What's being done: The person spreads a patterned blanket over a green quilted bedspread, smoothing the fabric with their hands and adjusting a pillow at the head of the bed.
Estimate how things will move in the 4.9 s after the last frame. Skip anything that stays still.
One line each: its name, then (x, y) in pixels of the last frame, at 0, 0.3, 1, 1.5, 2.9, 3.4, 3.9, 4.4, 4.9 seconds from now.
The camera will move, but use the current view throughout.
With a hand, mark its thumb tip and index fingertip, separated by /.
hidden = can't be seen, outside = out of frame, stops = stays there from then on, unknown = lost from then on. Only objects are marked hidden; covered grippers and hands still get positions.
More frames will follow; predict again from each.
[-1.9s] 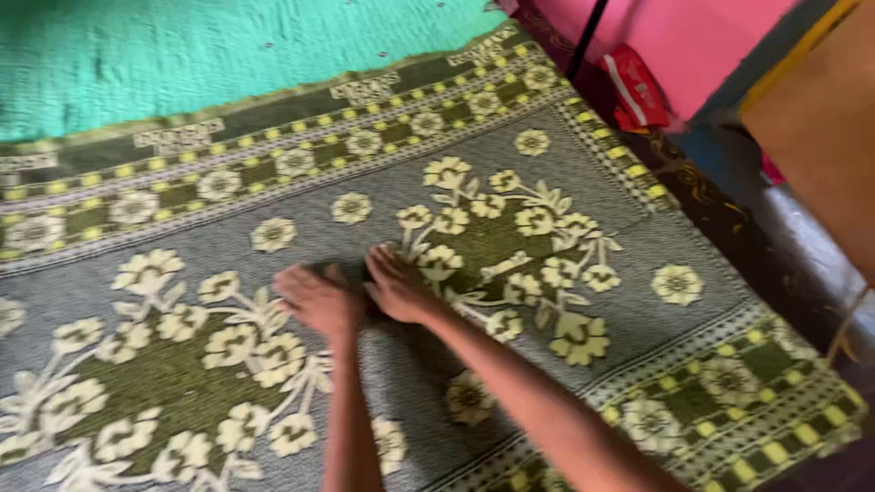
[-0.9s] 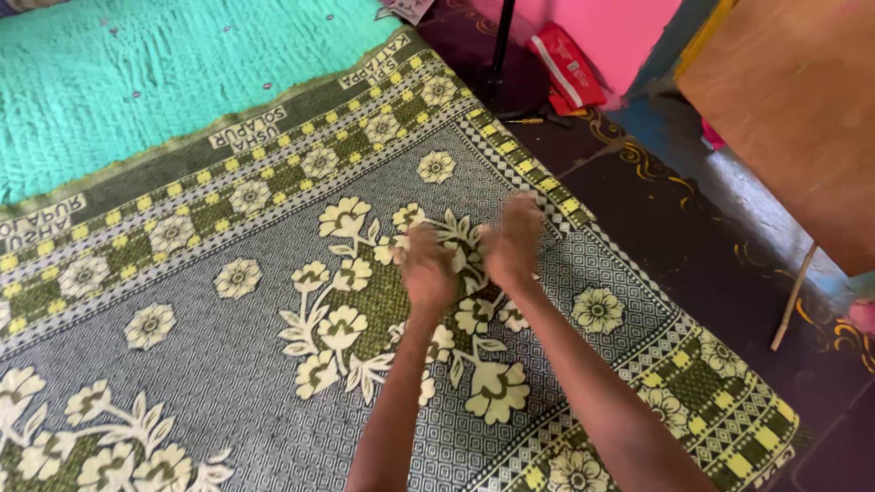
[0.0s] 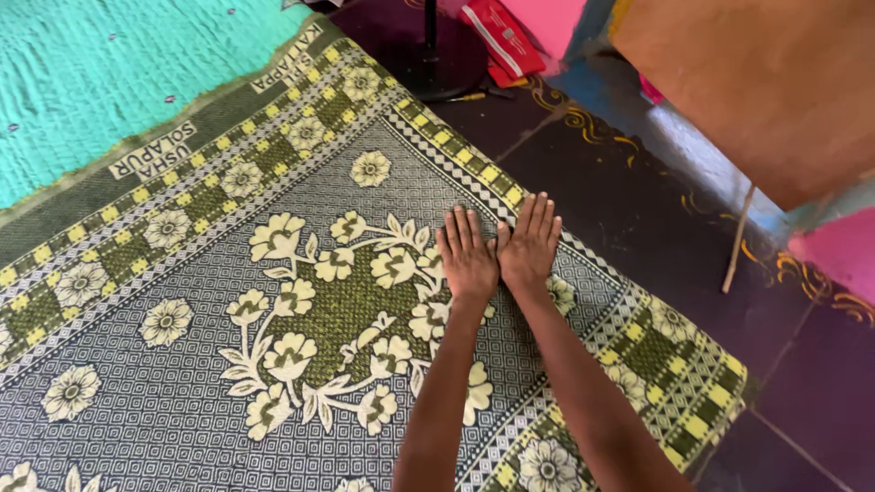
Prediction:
green and grey floral blanket: (219, 424) (210, 436) outside outside outside outside outside outside outside
left hand: (490, 239)/(468, 211) (521, 275)/(502, 242) (628, 426)/(625, 377) outside outside outside outside/(286, 471) (447, 378)/(427, 342) (530, 376)/(513, 339)
right hand: (501, 222)/(534, 197) (532, 257)/(567, 231) (645, 382)/(685, 358) (712, 476)/(759, 450) outside/(682, 449) outside outside/(328, 449) (445, 344)/(454, 316) (547, 334)/(575, 306)

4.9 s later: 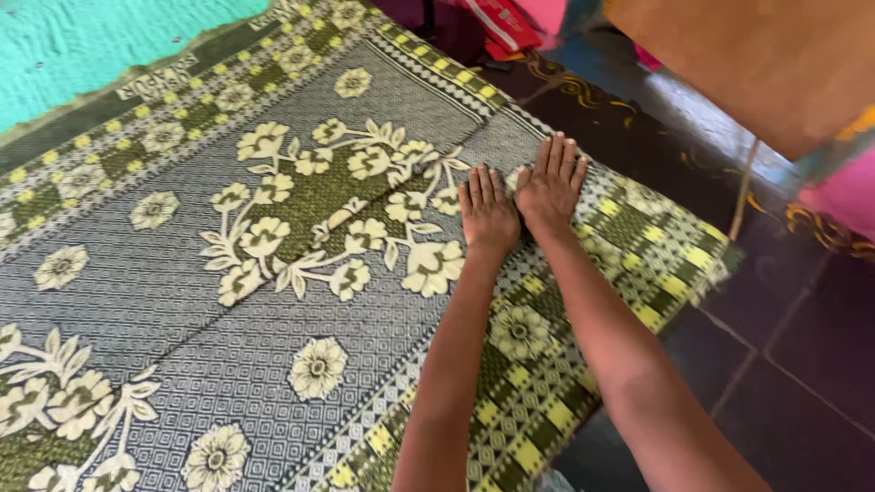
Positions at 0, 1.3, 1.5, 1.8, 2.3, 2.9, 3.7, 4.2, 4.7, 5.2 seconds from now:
green and grey floral blanket: (180, 328) (162, 391) (164, 376) (157, 385) (130, 440) (138, 418) outside outside outside outside
left hand: (509, 201)/(492, 170) (665, 364)/(640, 316) (696, 375)/(663, 318) (693, 370)/(669, 315) (627, 421)/(597, 367) (475, 424)/(451, 378) outside outside outside outside
right hand: (524, 166)/(550, 138) (712, 281)/(759, 289) (727, 271)/(740, 274) (735, 283)/(806, 276) (627, 401)/(609, 356) (474, 390)/(467, 344) outside outside outside outside

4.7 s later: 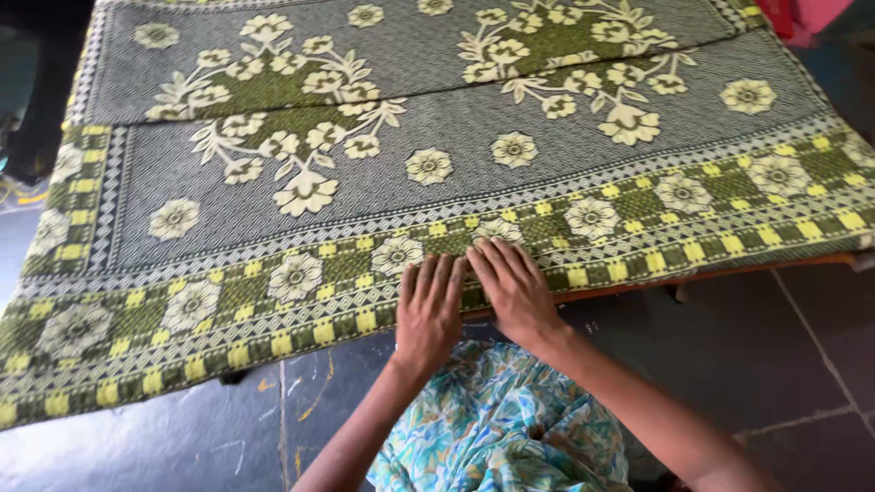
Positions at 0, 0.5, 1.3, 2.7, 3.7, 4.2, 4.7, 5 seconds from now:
green and grey floral blanket: (427, 85) (411, 83) (431, 92) (475, 67) (503, 49) (490, 67) (453, 75) (450, 65)
left hand: (450, 300)/(456, 258) (426, 291)/(428, 264) (525, 286)/(523, 254) (630, 249)/(628, 224) (743, 231)/(749, 202) (810, 230)/(824, 201) (788, 239)/(768, 194) (770, 241)/(760, 201)
right hand: (502, 282)/(479, 248) (472, 270)/(455, 255) (551, 272)/(536, 250) (669, 258)/(654, 232) (827, 237)/(817, 197) outside outside (820, 179)/(843, 154)

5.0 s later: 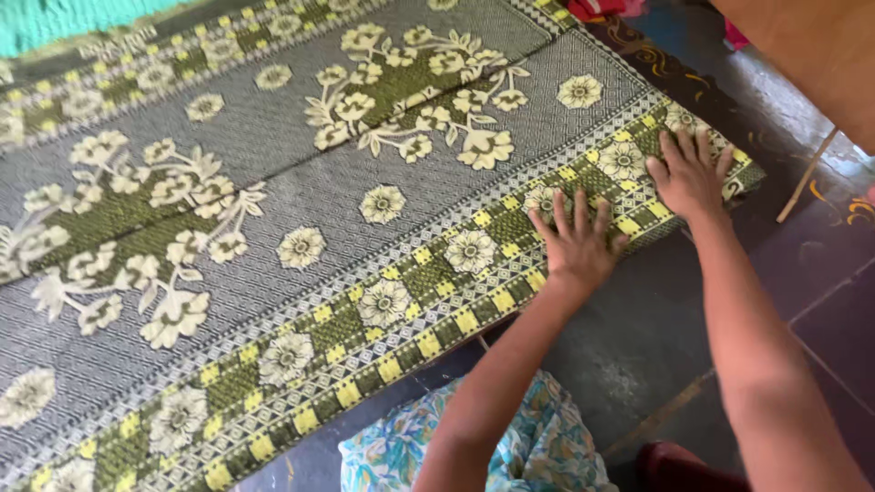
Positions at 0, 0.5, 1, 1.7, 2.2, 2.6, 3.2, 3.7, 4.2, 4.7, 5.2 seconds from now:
green and grey floral blanket: (284, 160) (268, 181) (262, 182) (248, 190) (213, 223) (225, 217) (196, 214) (200, 221) (193, 217) (196, 223) (172, 218)
left hand: (623, 235)/(604, 198) (528, 240)/(504, 209) (503, 298)/(478, 270) (403, 310)/(372, 279) (323, 370)/(300, 351) (274, 405)/(250, 380) (131, 474)/(101, 464) (110, 452)/(66, 452) outside outside outside
right hand: (650, 159)/(661, 130) (524, 206)/(517, 174) (505, 275)/(472, 257) (408, 288)/(370, 263) (320, 345)/(289, 328) (262, 385)/(233, 363) (144, 417)/(113, 385) (85, 441)/(48, 425) outside (13, 480)/outside outside

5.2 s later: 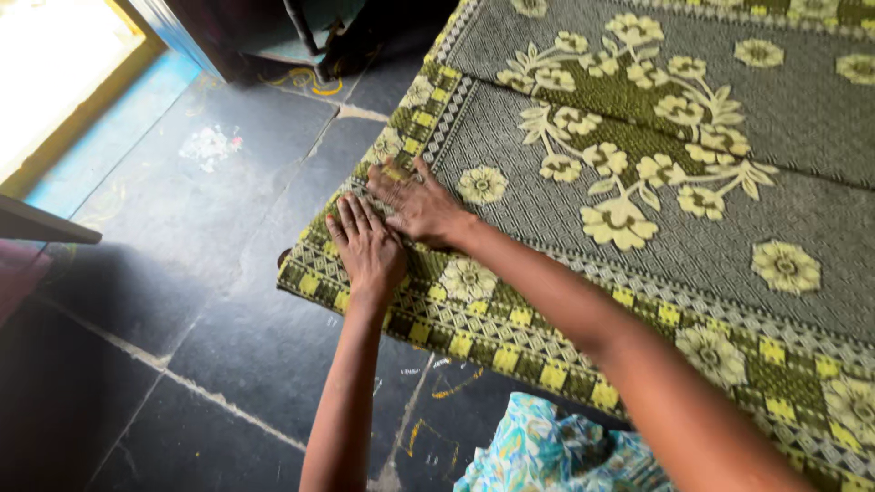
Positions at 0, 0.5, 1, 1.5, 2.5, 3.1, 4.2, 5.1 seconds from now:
green and grey floral blanket: (813, 171) (815, 160) (782, 153) (780, 148) (777, 157) (788, 168) (797, 178) (819, 168)
left hand: (390, 225)/(359, 197) (396, 195)/(377, 161) (459, 97)/(440, 69) (466, 53)/(449, 21) (449, 53)/(413, 33) (701, 84)/(680, 58) outside/(862, 114) outside
right hand: (390, 219)/(377, 180) (414, 171)/(402, 136) (493, 107)/(503, 88) (458, 49)/(479, 34) (635, 110)/(672, 94) (711, 121)/(732, 87) outside outside

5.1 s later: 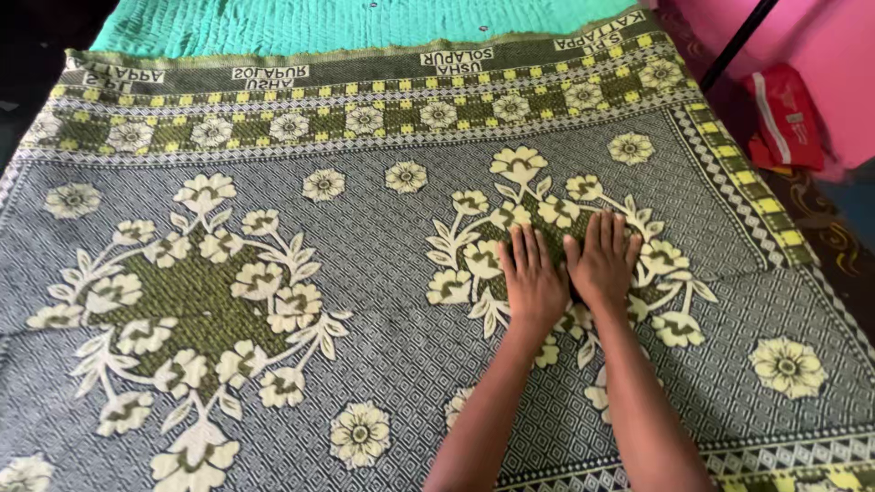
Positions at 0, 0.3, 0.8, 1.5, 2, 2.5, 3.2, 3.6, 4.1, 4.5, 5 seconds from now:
green and grey floral blanket: (387, 298) (383, 288) (381, 284) (467, 265) (451, 233) (480, 210) (452, 226) (454, 234) (449, 267) (553, 319) (720, 331)
left hand: (562, 263)/(534, 231) (563, 250)/(534, 220) (558, 239)/(537, 205) (745, 235)/(700, 210) (782, 253)/(742, 217) (775, 263)/(735, 221) (769, 262)/(734, 217) (772, 268)/(741, 219) (786, 256)/(766, 211) (843, 281)/(796, 244) (837, 393)/(779, 368)
right hand: (568, 239)/(599, 214) (575, 232)/(597, 210) (580, 230)/(596, 202) (766, 224)/(805, 204) (771, 222)/(819, 222) (794, 228)/(813, 236) (792, 232)/(808, 242) (791, 224)/(805, 236) (791, 219)/(831, 214) (835, 281)/(785, 240) (786, 405)/(723, 341)

